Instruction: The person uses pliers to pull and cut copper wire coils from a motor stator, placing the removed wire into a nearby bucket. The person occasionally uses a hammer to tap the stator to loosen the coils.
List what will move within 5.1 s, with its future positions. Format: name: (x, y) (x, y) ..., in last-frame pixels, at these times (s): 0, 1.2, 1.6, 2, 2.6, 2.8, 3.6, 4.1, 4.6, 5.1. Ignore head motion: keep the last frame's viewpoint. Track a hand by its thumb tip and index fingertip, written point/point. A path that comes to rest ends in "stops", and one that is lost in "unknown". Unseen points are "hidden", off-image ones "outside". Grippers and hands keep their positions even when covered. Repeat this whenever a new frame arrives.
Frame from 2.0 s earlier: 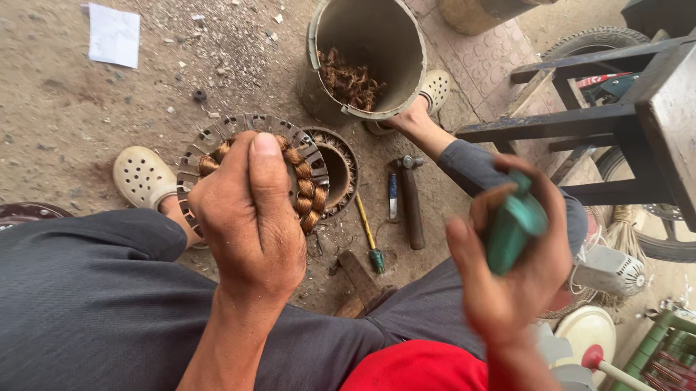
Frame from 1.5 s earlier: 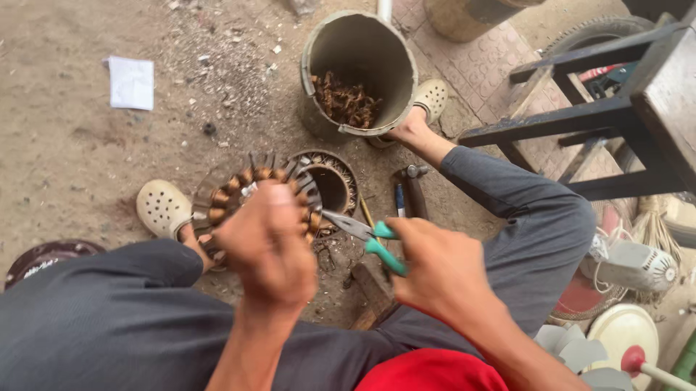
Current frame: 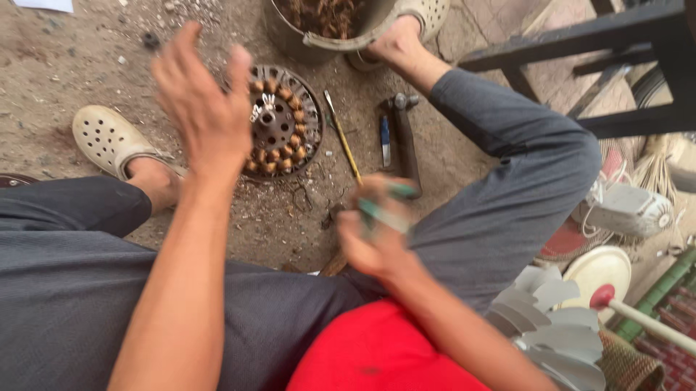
motor stator with copper coils: (272, 122) (276, 127) (281, 119) (276, 129) (276, 135) (277, 128) (274, 129) (273, 121) (276, 125) (270, 129)
teal-handled needle-nose pliers: (383, 209) (347, 184) (338, 170) (342, 164) (361, 181) (340, 184) (333, 192) (340, 205) (345, 198) (342, 191)
left hand: (242, 56)/(206, 43) (267, 76)/(239, 74) (269, 74)/(243, 76) (272, 73)/(242, 76) (268, 79)/(241, 83) (268, 79)/(242, 82) (265, 80)/(240, 82) (263, 78)/(232, 81) (264, 79)/(234, 82) (259, 78)/(231, 79)
right hand: (338, 214)/(357, 185) (351, 218)/(362, 199) (349, 201)/(357, 179) (339, 172)/(360, 162) (341, 185)/(366, 178) (343, 209)/(353, 183) (333, 221)/(342, 206) (353, 236)/(341, 221) (355, 222)/(347, 199) (343, 214)/(357, 212)

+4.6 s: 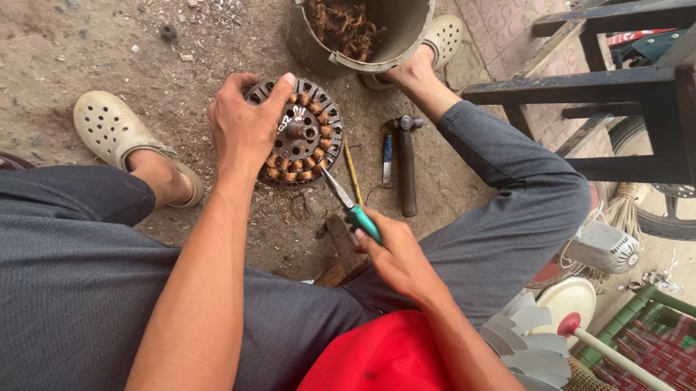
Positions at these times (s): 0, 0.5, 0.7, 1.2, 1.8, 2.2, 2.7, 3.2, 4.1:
motor stator with copper coils: (295, 129) (289, 133) (291, 134) (289, 116) (299, 127) (299, 128) (308, 121) (306, 135) (314, 133)
teal-handled needle-nose pliers: (352, 209) (351, 201) (352, 211) (367, 155) (378, 180) (371, 182) (383, 153) (388, 175) (390, 167)
left hand: (290, 83)/(257, 81) (285, 81)/(254, 78) (294, 91)/(260, 81) (298, 89)/(249, 78) (313, 108)/(259, 80) (314, 106)/(259, 80) (316, 102)/(260, 83) (330, 115)/(279, 72) (344, 128)/(299, 77)
right hand: (360, 233)/(353, 209) (350, 224)/(363, 224) (345, 244)/(351, 239) (387, 173)/(388, 154) (377, 193)/(365, 208) (375, 203)/(357, 176) (399, 176)/(392, 156) (383, 191)/(380, 205) (414, 183)/(407, 174)

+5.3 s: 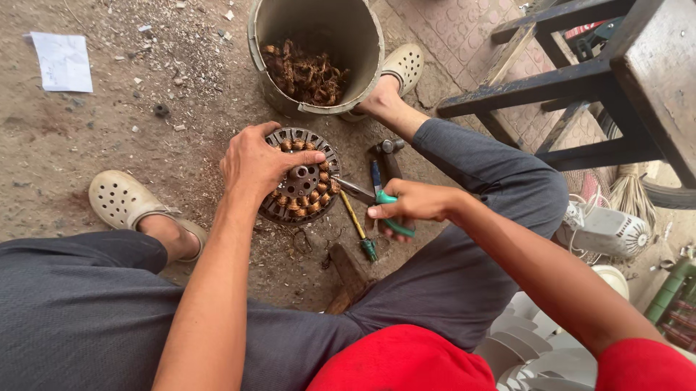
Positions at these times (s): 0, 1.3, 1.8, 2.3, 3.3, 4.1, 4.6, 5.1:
teal-handled needle-nose pliers: (376, 200) (368, 189) (370, 187) (370, 180) (377, 188) (375, 177) (377, 182) (375, 195)
right hand: (370, 214)/(380, 229) (371, 211)/(389, 197) (388, 199)/(386, 183) (392, 200)/(371, 158) (399, 208)/(379, 222) (400, 193)/(383, 164) (398, 210)/(370, 193) (388, 219)/(392, 213)

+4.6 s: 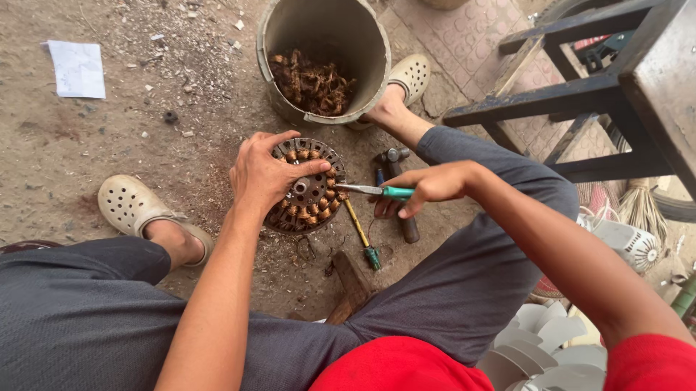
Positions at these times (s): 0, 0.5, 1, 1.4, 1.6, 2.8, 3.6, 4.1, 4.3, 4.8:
motor stator with copper coils: (300, 185) (301, 184) (305, 188) (302, 188) (307, 191) (311, 209) (289, 193) (277, 204) (276, 203) (283, 186)
teal-handled needle-nose pliers: (382, 191) (379, 204) (372, 189) (363, 215) (350, 238) (374, 328) (380, 306) (357, 260) (359, 252) (351, 279)
left hand: (328, 174)/(294, 139) (328, 176)/(297, 138) (323, 171)/(294, 137) (289, 148)/(284, 146) (302, 162)/(310, 186) (240, 146)/(243, 204) (269, 163)/(279, 220) (262, 128)/(269, 178) (258, 128)/(267, 175) (273, 117)/(294, 165)
right hand: (402, 220)/(375, 201) (392, 229)/(396, 222) (392, 193)/(389, 175) (379, 236)/(378, 212) (365, 264)/(369, 231) (391, 360)/(336, 339) (404, 357)/(354, 323) (362, 285)/(357, 258) (370, 260)/(364, 246) (356, 306)/(356, 274)

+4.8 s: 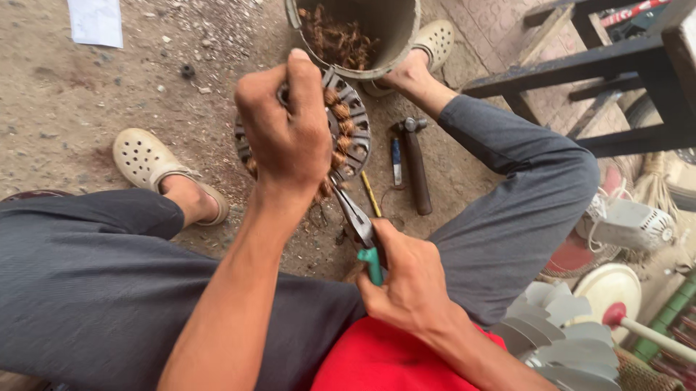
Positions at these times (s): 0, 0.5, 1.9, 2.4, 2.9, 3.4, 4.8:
motor stator with copper coils: (303, 133) (315, 133) (308, 142) (308, 136) (323, 136) stops
teal-handled needle-nose pliers: (365, 241) (388, 231) (368, 207) (365, 190) (374, 179) (378, 171) (398, 177)
left hand: (298, 53)/(314, 113) (314, 75)/(317, 105) (308, 72)/(316, 108) (334, 90)/(338, 126) (318, 66)/(310, 86) (326, 94)/(295, 92) (341, 105)/(299, 87)
right hand: (369, 268)/(370, 236) (392, 269)/(355, 225) (368, 220)/(366, 198) (360, 203)/(363, 177) (377, 194)/(386, 189) (375, 185)/(385, 176) (412, 195)/(421, 172)

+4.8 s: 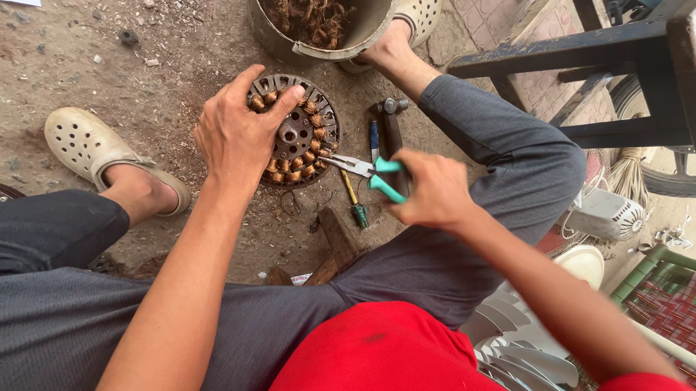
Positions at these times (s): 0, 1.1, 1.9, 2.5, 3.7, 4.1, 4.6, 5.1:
teal-handled needle-nose pliers: (372, 173) (368, 174) (371, 168) (360, 158) (371, 183) (358, 198) (347, 213) (368, 208)
left hand: (304, 95)/(257, 71) (296, 93)/(261, 83) (296, 90)/(264, 81) (284, 78)/(250, 72) (317, 117)/(298, 59) (295, 91)/(300, 47) (289, 93)/(291, 56) (297, 105)/(307, 67)
right hand: (387, 193)/(397, 168) (391, 204)/(379, 177) (383, 211)/(364, 175) (374, 159)/(371, 142) (379, 202)/(390, 184) (358, 211)/(372, 193) (336, 246)/(352, 224) (359, 252)/(372, 232)

